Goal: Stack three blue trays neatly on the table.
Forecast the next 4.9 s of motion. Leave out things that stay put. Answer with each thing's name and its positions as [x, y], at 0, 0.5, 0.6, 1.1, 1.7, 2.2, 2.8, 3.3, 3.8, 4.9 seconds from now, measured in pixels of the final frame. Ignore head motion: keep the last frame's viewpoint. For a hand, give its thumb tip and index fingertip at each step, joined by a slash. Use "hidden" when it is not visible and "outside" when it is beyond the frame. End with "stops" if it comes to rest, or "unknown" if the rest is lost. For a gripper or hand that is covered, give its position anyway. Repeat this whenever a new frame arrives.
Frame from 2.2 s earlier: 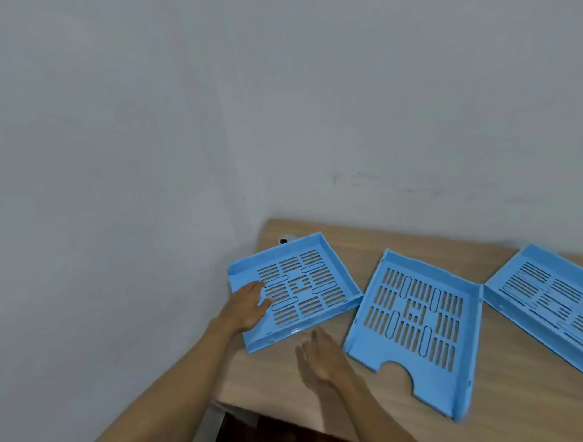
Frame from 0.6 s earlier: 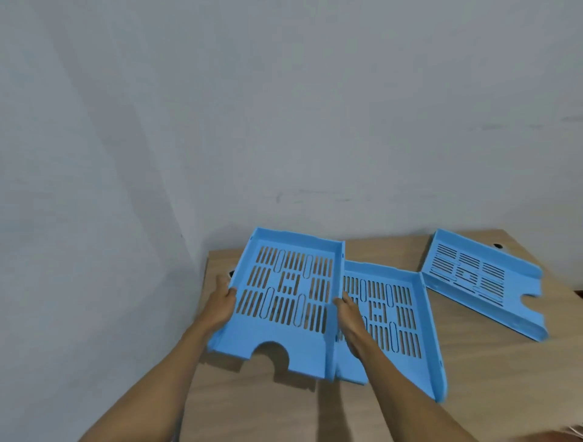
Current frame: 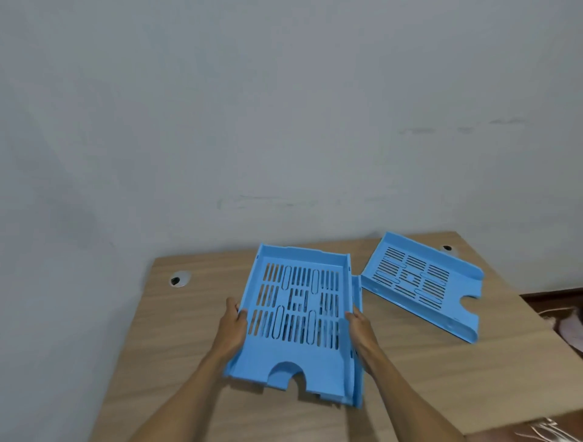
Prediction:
blue plastic tray: [296, 314] [313, 321] [314, 319] [312, 312] stops
blue plastic tray: [421, 283] [421, 283] [421, 283] [421, 283] [421, 283] [421, 283] [417, 285] [409, 288] [404, 290] [347, 270]
left hand: [245, 308]/[246, 313] [264, 313]/[265, 318] [265, 311]/[267, 314] [267, 312]/[279, 316] [274, 316]/[278, 321] [298, 267]/[283, 262] [403, 260]/[388, 265] [433, 297]/[424, 298] [433, 303]/[421, 293] [316, 274]/[319, 271]
right hand: [346, 312]/[347, 303] [361, 323]/[356, 312] [361, 321]/[356, 311] [357, 310]/[353, 308] [368, 315]/[362, 321] [383, 264]/[382, 265] [457, 249]/[446, 250] [465, 240]/[459, 241] [458, 255]/[464, 267] [412, 255]/[397, 249]

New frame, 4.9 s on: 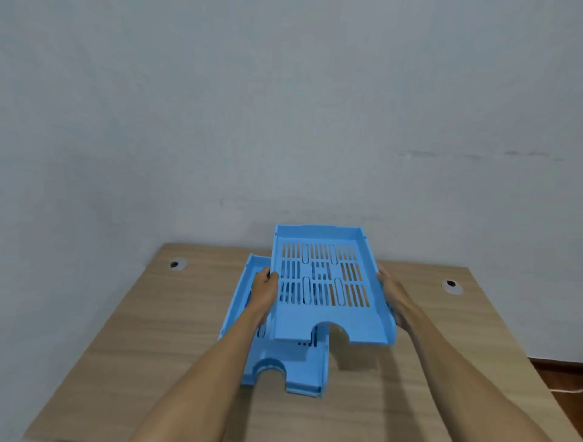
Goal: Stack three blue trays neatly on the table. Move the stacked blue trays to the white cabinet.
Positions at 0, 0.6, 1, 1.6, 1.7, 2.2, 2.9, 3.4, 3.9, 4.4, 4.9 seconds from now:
blue plastic tray: [260, 324] [260, 324] [260, 324] [260, 324] [260, 324] [260, 324] [277, 319] [278, 319] [277, 300] [285, 303] [286, 373]
blue plastic tray: [282, 351] [282, 351] [282, 351] [282, 351] [282, 351] [282, 351] [279, 329] [280, 330] [279, 310] [285, 313] [287, 381]
blue plastic tray: [323, 283] [280, 305] [280, 308] [280, 306] [280, 306] [283, 304] [279, 308] [280, 307] [279, 288] [284, 289] [282, 357]
left hand: [274, 276]/[280, 275] [230, 293]/[240, 284] [231, 297]/[239, 287] [233, 293]/[234, 282] [232, 293]/[233, 282] [231, 296]/[227, 286] [222, 299]/[248, 317] [227, 299]/[253, 316] [222, 280]/[249, 297] [219, 287]/[253, 300] [203, 399]/[247, 391]
right hand: [375, 276]/[362, 268] [328, 304]/[334, 289] [327, 309]/[333, 295] [324, 315]/[325, 303] [323, 309]/[322, 298] [330, 300]/[327, 291] [327, 308]/[302, 323] [326, 308]/[303, 325] [329, 288]/[302, 303] [346, 282]/[321, 303] [356, 335]/[329, 361]

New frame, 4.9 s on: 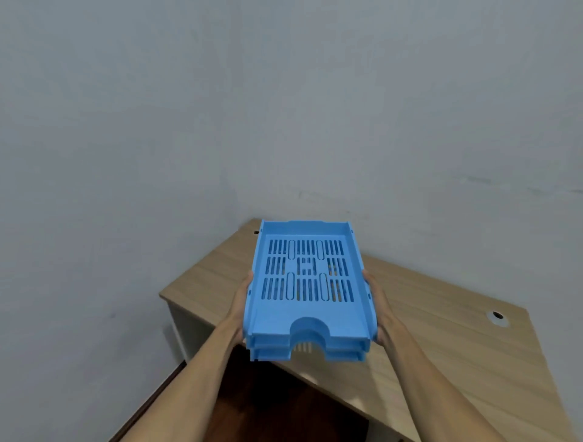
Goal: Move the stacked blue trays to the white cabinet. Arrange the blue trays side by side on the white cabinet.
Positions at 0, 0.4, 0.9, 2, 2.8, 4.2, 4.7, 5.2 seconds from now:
blue plastic tray: [307, 293] [216, 312] outside hidden hidden hidden hidden hidden
blue plastic tray: [307, 303] [220, 322] outside hidden hidden hidden hidden hidden
blue plastic tray: [307, 280] [212, 299] outside hidden hidden hidden hidden hidden
left hand: [257, 271]/[281, 283] [142, 310]/[180, 315] outside unknown
right hand: [357, 271]/[335, 285] [266, 280]/[244, 300] [37, 401]/[23, 440] unknown

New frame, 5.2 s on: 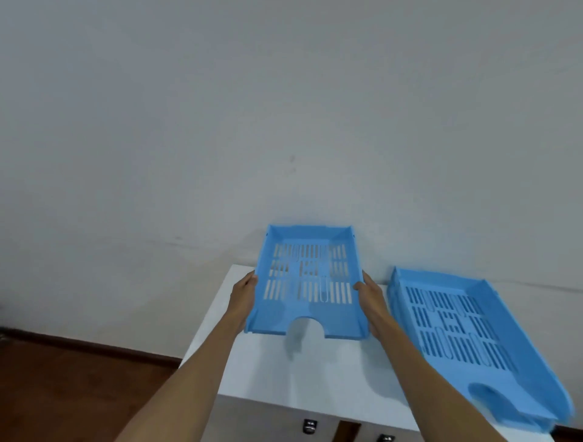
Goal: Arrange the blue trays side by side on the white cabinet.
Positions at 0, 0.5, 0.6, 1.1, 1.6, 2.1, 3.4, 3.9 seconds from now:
blue plastic tray: [463, 337] [463, 337] [463, 337] [463, 337] [463, 337] [463, 337] [464, 324] [426, 295]
blue plastic tray: [308, 280] [255, 317] [254, 317] [252, 314] stops
left hand: [256, 278]/[268, 277] [204, 315]/[215, 309] [202, 315]/[213, 309] [199, 310]/[209, 306] [236, 283]/[231, 275] [340, 291]/[334, 288] [432, 322]/[439, 326] [387, 295]/[396, 292]
right hand: [357, 290]/[348, 272] [294, 329]/[289, 313] [291, 329]/[286, 314] [289, 319]/[292, 313] [311, 286]/[316, 285] [423, 292]/[419, 288] [555, 344]/[535, 347] [503, 308]/[490, 304]

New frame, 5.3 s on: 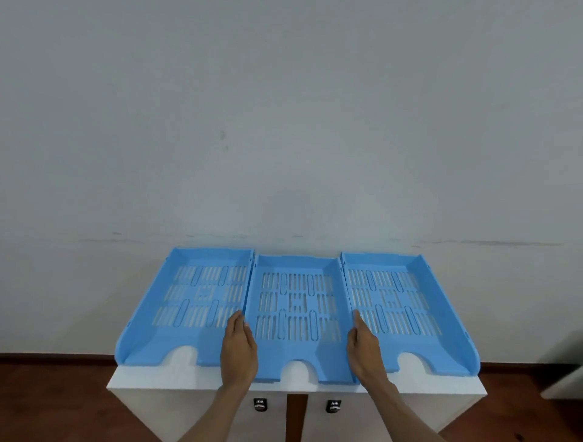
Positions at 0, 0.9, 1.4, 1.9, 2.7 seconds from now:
blue plastic tray: [298, 314] [298, 308] [296, 291] stops
blue plastic tray: [398, 309] [395, 308] [386, 291] stops
blue plastic tray: [196, 303] [197, 302] [201, 288] stops
left hand: [245, 324]/[242, 315] [249, 329]/[245, 304] [251, 313]/[244, 284] [257, 310]/[248, 282] [271, 310]/[250, 280]
right hand: [353, 330]/[357, 311] [344, 332]/[352, 309] [342, 307]/[349, 287] [343, 316]/[349, 287] [334, 305]/[342, 280]

